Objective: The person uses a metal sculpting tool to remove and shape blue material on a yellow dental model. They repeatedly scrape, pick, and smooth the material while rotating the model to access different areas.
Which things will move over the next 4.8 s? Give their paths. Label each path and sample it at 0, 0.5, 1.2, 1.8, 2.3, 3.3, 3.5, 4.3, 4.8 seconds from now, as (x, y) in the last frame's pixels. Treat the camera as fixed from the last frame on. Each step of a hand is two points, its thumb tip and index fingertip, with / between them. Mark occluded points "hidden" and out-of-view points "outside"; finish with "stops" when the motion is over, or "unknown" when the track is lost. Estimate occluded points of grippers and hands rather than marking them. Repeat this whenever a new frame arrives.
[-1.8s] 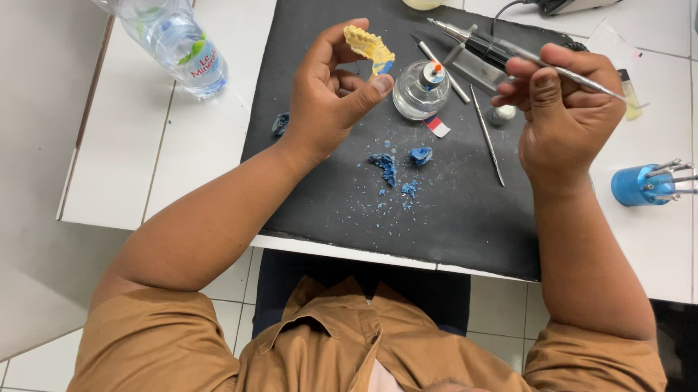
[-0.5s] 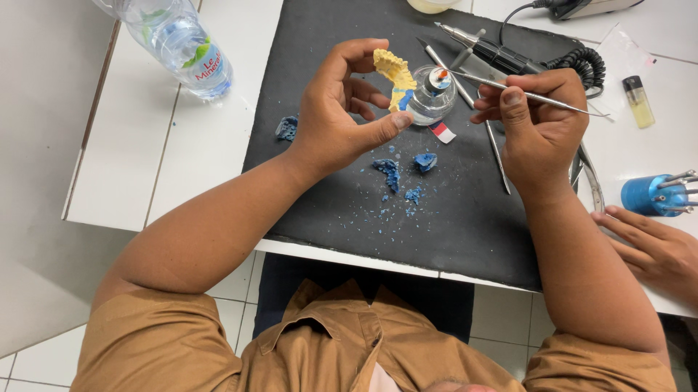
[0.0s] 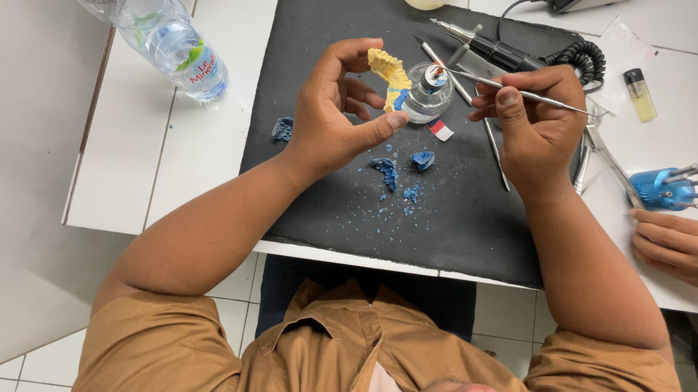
yellow dental model: (392, 76) (391, 78) (387, 75) (380, 67) (384, 74) (388, 80) stops
double-ended metal sculpting tool: (526, 94) (522, 94) (524, 97) (539, 111) (498, 127) (495, 121) (491, 122) (487, 131) (542, 100)
left hand: (402, 123)/(377, 47) (401, 125)/(377, 50) (399, 119)/(373, 47) (392, 109)/(359, 49) (395, 118)/(365, 55) (397, 125)/(368, 62) (398, 127)/(369, 63) (397, 129)/(368, 64) (396, 123)/(367, 59)
right hand: (506, 90)/(511, 89) (503, 90)/(509, 89) (506, 93)/(514, 85) (508, 109)/(516, 116) (475, 133)/(485, 132) (471, 125)/(481, 128) (467, 128)/(477, 128) (458, 137)/(470, 138) (518, 93)/(533, 94)

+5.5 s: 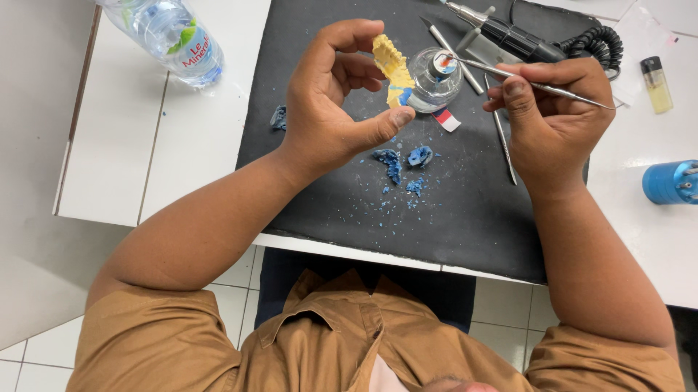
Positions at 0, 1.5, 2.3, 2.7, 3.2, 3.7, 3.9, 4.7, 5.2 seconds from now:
yellow dental model: (394, 69) (409, 101) (407, 113) stops
double-ended metal sculpting tool: (539, 86) (545, 83) (527, 146) (525, 145) stops
left hand: (405, 118)/(375, 41) (420, 144)/(395, 78) (421, 157)/(403, 102) (420, 156)/(401, 106) stops
right hand: (516, 76)/(531, 79) (535, 79)/(546, 80) (516, 146)/(542, 132) (512, 147)/(536, 133) (510, 147)/(535, 133) (510, 147)/(533, 134) (511, 148)/(537, 134) (511, 152)/(540, 134) (508, 152)/(530, 136)

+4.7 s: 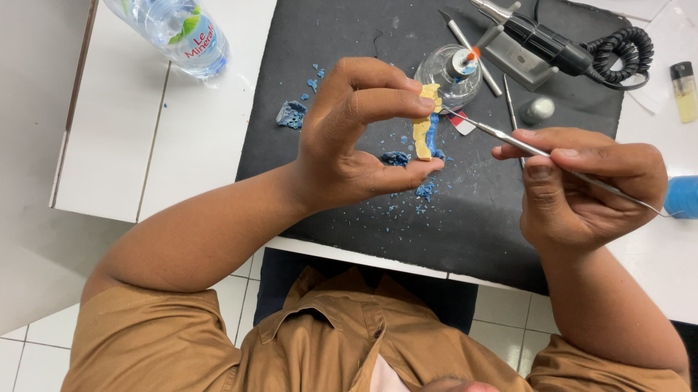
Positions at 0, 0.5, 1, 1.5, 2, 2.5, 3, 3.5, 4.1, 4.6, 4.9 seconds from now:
double-ended metal sculpting tool: (556, 160) (550, 161) (582, 140) (561, 93) (561, 98) (575, 144) (575, 145) (519, 140) (517, 138) (518, 140) (557, 140)
left hand: (440, 166)/(422, 112) (438, 166)/(423, 115) (439, 160)/(418, 105) (436, 154)/(414, 94) (437, 156)/(415, 93) (435, 159)/(418, 96) (436, 159)/(423, 100) stops
right hand: (539, 164)/(574, 146) (536, 163)/(563, 147) (564, 139)/(599, 126) (540, 85)/(556, 86) (540, 89)/(562, 92) (535, 141)/(596, 126) (540, 139)/(602, 125) (484, 140)/(526, 119) (483, 138)/(525, 122) (483, 141)/(525, 124) (517, 137)/(567, 129)

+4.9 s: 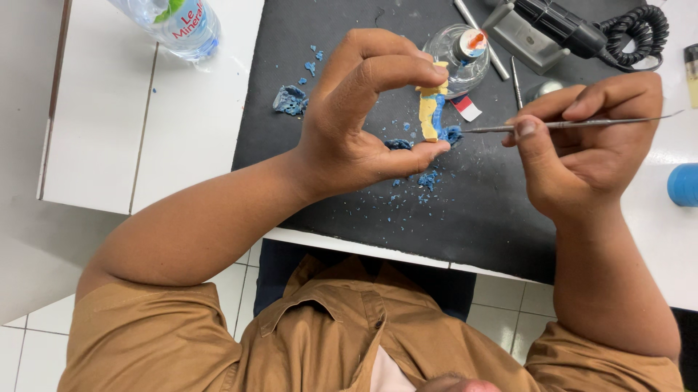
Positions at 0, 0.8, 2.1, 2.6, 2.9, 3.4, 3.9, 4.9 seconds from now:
double-ended metal sculpting tool: (569, 124) (566, 113) (580, 49) (579, 48) (594, 50) (603, 64) (570, 142) (564, 142)
rounded blue wax lump: (450, 135) (419, 172) stops
left hand: (442, 148)/(434, 79) (443, 145)/(436, 79) (438, 148)/(438, 81) (438, 149)/(433, 81) (438, 145)/(432, 79) (438, 136)/(417, 76) (436, 141)/(419, 83) (433, 144)/(419, 90)
right hand: (527, 120)/(581, 112) (533, 112)/(583, 104) (547, 54)/(591, 45) (544, 44)/(587, 44) (563, 48)/(609, 51) (583, 65)/(627, 64) (545, 126)/(572, 126) (530, 125)/(554, 123)

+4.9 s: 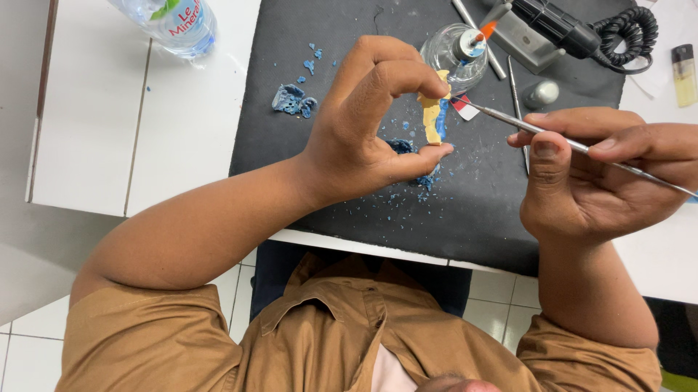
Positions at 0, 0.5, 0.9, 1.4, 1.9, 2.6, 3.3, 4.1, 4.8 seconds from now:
yellow dental model: (435, 107) (435, 108) (436, 109) (433, 110) (432, 109) (425, 77) (428, 87) (431, 90) (430, 93)
double-ended metal sculpting tool: (580, 148) (578, 150) (577, 150) (578, 158) (581, 156) (571, 150) (530, 142) (524, 151) (526, 131)
rounded blue wax lump: (425, 173) (425, 173) (425, 173) (425, 173) (425, 173) (425, 173) (428, 167) (430, 160) (434, 161)
left hand: (444, 147)/(436, 93) (446, 146)/(437, 93) (446, 147)/(436, 92) (444, 148)/(435, 94) (445, 148)/(433, 92) (440, 120)/(417, 60) (442, 125)/(419, 70) (445, 129)/(423, 72) (443, 133)/(424, 73)
right hand: (547, 130)/(570, 127) (544, 130)/(578, 126) (544, 132)/(593, 130) (547, 142)/(567, 142) (553, 136)/(569, 140) (529, 139)/(575, 136) (490, 143)/(515, 151) (486, 146)/(523, 145) (488, 137)/(523, 135)

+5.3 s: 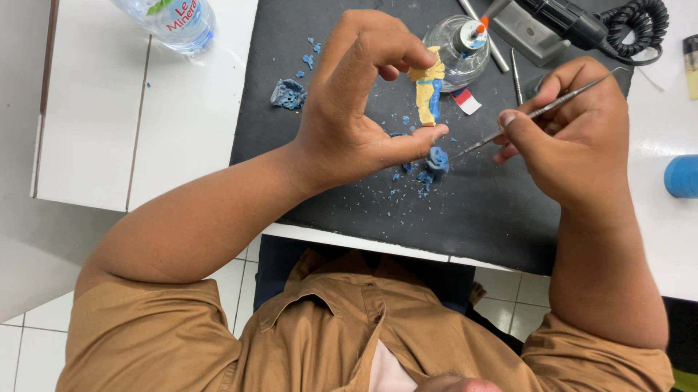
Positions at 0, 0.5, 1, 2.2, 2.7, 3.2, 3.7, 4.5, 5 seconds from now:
double-ended metal sculpting tool: (537, 113) (565, 114) (574, 107) (588, 67) (563, 138) (562, 143) (568, 146) (565, 146) (618, 108)
rounded blue wax lump: (437, 160) (449, 123) (472, 119) stops
left hand: (440, 126)/(420, 65) (439, 127)/(421, 61) (438, 129)/(423, 62) (437, 129)/(423, 66) (436, 132)/(421, 75) (437, 133)/(425, 75) (436, 133)/(423, 75) (438, 135)/(425, 75) (438, 134)/(430, 78)
right hand: (509, 107)/(545, 101) (530, 114)/(567, 110) (547, 104)/(587, 100) (563, 64)/(601, 66) (530, 136)/(578, 124) (524, 136)/(571, 127) (534, 131)/(567, 135) (530, 134)/(572, 137) (596, 104)/(615, 100)

